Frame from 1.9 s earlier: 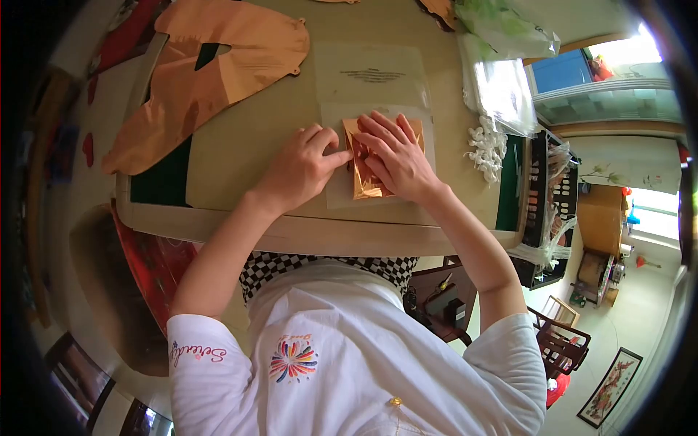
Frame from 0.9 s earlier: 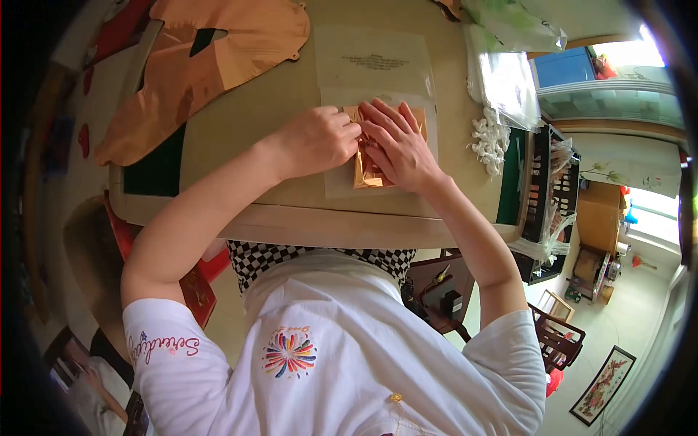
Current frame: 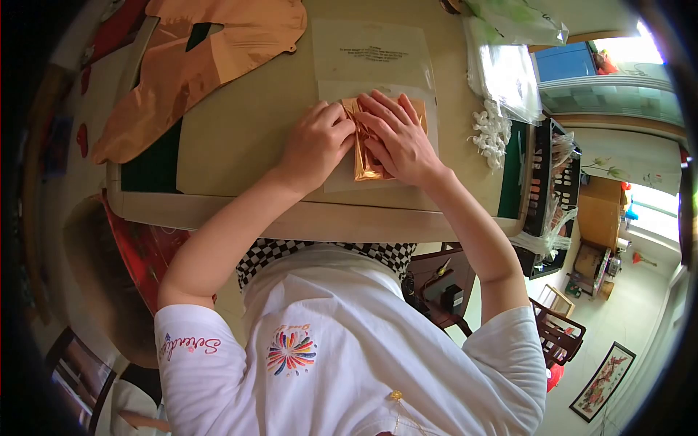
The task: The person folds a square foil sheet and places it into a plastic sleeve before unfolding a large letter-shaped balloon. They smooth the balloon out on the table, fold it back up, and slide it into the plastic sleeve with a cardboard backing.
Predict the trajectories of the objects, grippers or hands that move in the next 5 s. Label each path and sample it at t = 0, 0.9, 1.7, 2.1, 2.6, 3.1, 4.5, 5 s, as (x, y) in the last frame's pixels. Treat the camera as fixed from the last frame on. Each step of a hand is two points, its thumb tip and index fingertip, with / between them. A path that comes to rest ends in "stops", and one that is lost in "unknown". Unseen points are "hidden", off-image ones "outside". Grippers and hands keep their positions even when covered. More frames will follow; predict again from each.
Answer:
left hand: (349, 136)/(349, 131) (336, 158)/(345, 143) (333, 166)/(346, 148) (348, 175)/(354, 150) (353, 174)/(356, 146) (352, 177)/(358, 147) (355, 178)/(364, 149) (357, 182)/(364, 148)

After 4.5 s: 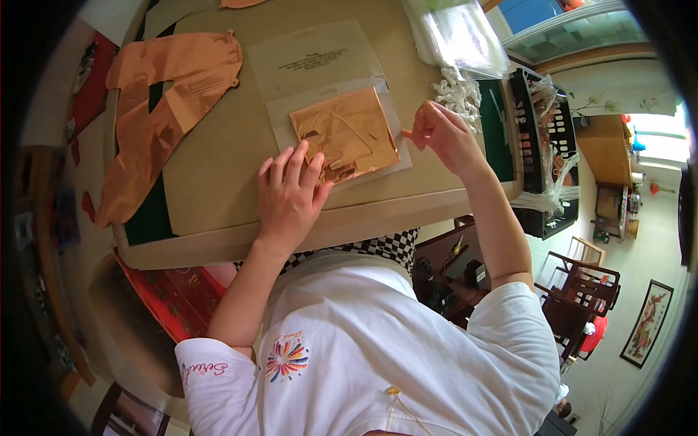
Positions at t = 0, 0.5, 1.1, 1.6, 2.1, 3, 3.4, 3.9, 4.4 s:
folded copper foil square: (345, 135) (347, 135) (340, 131) (337, 125) (334, 121) (325, 104) (320, 98) (325, 108) (328, 104)
pale cardboard backing: (339, 134) (342, 134) (337, 132) (332, 129) (327, 121) (320, 106) (315, 101) (321, 110) (324, 105)
clear plastic sleeve with printed warning: (316, 72) (318, 74) (326, 77) (319, 80) (318, 81) (316, 91) (315, 102) (321, 113) (324, 106)
left hand: (323, 183)/(321, 155) (326, 187)/(320, 155) (313, 182)/(323, 154) (279, 148)/(282, 120) (297, 127)/(296, 107) (332, 137)/(339, 124) (335, 150)/(340, 136) (318, 199)/(326, 180) (319, 142)/(330, 119)
right hand: (429, 103)/(422, 125) (400, 136)/(406, 106) (366, 184)/(349, 167) (371, 165)/(357, 151) (363, 162)/(348, 150) (343, 160)/(337, 148) (333, 152)/(333, 137) (350, 170)/(341, 152) (354, 168)/(344, 150)

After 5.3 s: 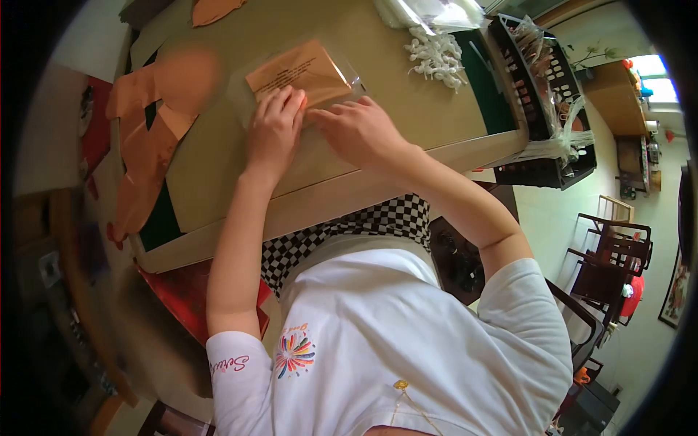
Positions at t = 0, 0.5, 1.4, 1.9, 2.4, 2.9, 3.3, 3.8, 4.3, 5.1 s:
folded copper foil square: (299, 78) (295, 78) (293, 82) (292, 81) (292, 81) (293, 82) (297, 82) (301, 87) stops
pale cardboard backing: (296, 81) (293, 81) (291, 84) (290, 84) (290, 83) (291, 85) (295, 85) (298, 90) stops
clear plastic sleeve with printed warning: (296, 82) (294, 82) (291, 85) (290, 85) (290, 85) (291, 86) (295, 86) (299, 91) stops
thin clear plastic straw: hidden (477, 58) (472, 56) (476, 48) (376, 103) (352, 86) (347, 80) (349, 81) (341, 76) (344, 76)
left hand: (298, 109)/(302, 88) (306, 120)/(311, 97) (304, 125)/(316, 100) (305, 124)/(315, 101) (306, 122)/(314, 100) (309, 123)/(315, 101) (314, 126)/(318, 103) (342, 128)/(343, 110) (362, 125)/(362, 122) (360, 129)/(352, 126)
right hand: (330, 126)/(321, 113) (484, 67)/(489, 66) (479, 67)/(485, 67) (484, 58)/(489, 61) (393, 116)/(396, 112) (381, 115)/(371, 103) (368, 97)/(374, 94) (370, 102)/(370, 105) stops

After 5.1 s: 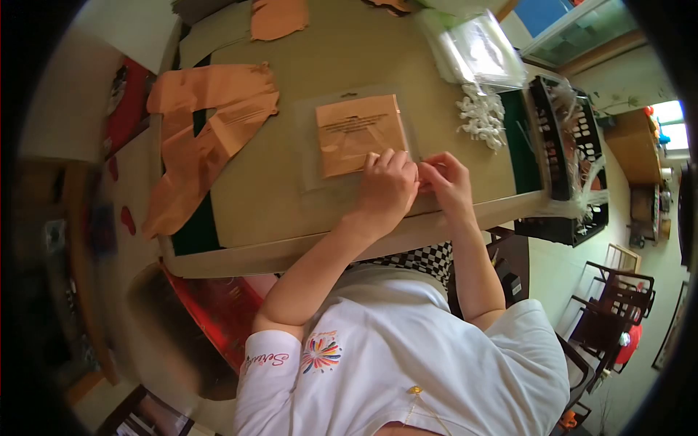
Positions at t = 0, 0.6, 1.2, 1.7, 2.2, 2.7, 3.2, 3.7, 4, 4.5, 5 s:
folded copper foil square: (361, 135) (361, 140) (358, 144) (362, 148) (360, 145) (360, 146) (363, 144) (172, 246) (173, 295) (177, 332) hidden
pale cardboard backing: (358, 136) (356, 142) (353, 145) (358, 149) (356, 145) (356, 146) (359, 145) (172, 242) (164, 326) (175, 329) (197, 328)
clear plastic sleeve with printed warning: (358, 137) (358, 143) (353, 147) (358, 147) (356, 144) (356, 145) (359, 144) (171, 243) (157, 333) (175, 332) (198, 329)
left hand: (413, 182)/(407, 179) (126, 184)/(122, 178) (257, 183)/(255, 182) (328, 198)/(323, 193) (321, 191)/(318, 187) (315, 187)/(313, 181) (335, 100)/(334, 88) (129, 230)/(131, 208) (130, 344)/(131, 338) (147, 343)/(146, 336) (186, 335)/(189, 328)
right hand: (424, 161)/(424, 163) (427, 163)/(426, 163) (421, 193)/(415, 180) (419, 171)/(423, 168) (416, 165)/(421, 159) (401, 191)/(391, 175) (416, 190)/(410, 165) (424, 187)/(421, 162) (422, 183)/(420, 161) (422, 183)/(419, 164) (422, 185)/(418, 167)

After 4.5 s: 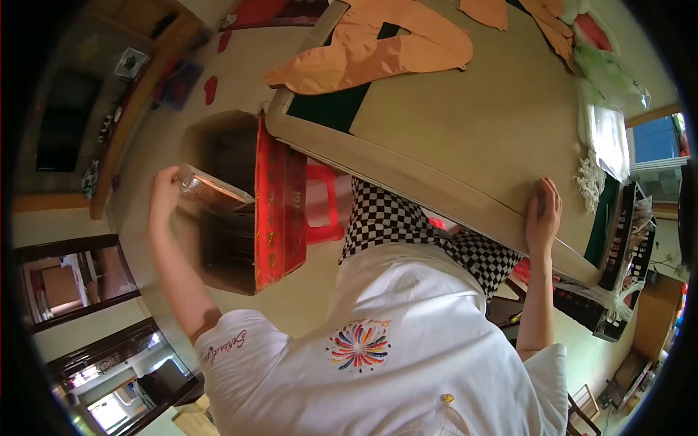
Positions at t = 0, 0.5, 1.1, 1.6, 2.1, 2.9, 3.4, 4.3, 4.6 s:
pale cardboard backing: (216, 189) (235, 204) hidden hidden hidden hidden hidden hidden hidden
clear plastic sleeve with printed warning: (214, 191) (235, 207) hidden hidden hidden hidden hidden hidden hidden
left hand: (176, 181)/(180, 174) (219, 203)/(226, 200) (225, 175)/(225, 176) (307, 33)/(306, 31) (297, 51)/(292, 56) (292, 59)/(285, 65) (283, 54)/(282, 56) (296, 50)/(294, 56) (292, 58)/(291, 61)
right hand: (537, 197)/(544, 181) (538, 199)/(542, 183) (542, 194)/(543, 178) (504, 103)/(498, 90) stops

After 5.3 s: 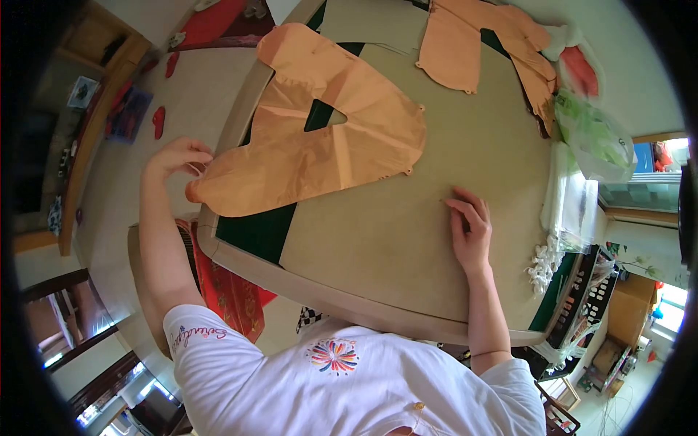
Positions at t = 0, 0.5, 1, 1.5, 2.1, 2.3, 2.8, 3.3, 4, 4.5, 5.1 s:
copper foil letter A balloon: (321, 131) (321, 131) (321, 131) (321, 131) (321, 131) (321, 131) (321, 131) (321, 131) (321, 133) (320, 132) (189, 95)
left hand: (209, 156)/(210, 158) (210, 139)/(208, 141) (142, 83)/(150, 74) (180, 104)/(187, 96) (173, 73)/(187, 69) (207, 128)/(205, 127) (202, 111)/(200, 109) (322, 175)/(322, 165) (370, 160)/(360, 162) (357, 139)/(347, 145) (122, 88)/(126, 83)
right hand: (456, 212)/(451, 202) (457, 212)/(452, 203) (457, 212)/(452, 202) (457, 213)/(450, 203) (456, 212)/(452, 203) (457, 215)/(452, 206) (456, 215)/(449, 205) (444, 178)/(441, 166) (431, 90)/(433, 82) (424, 151)/(417, 138) (386, 158)/(381, 138)

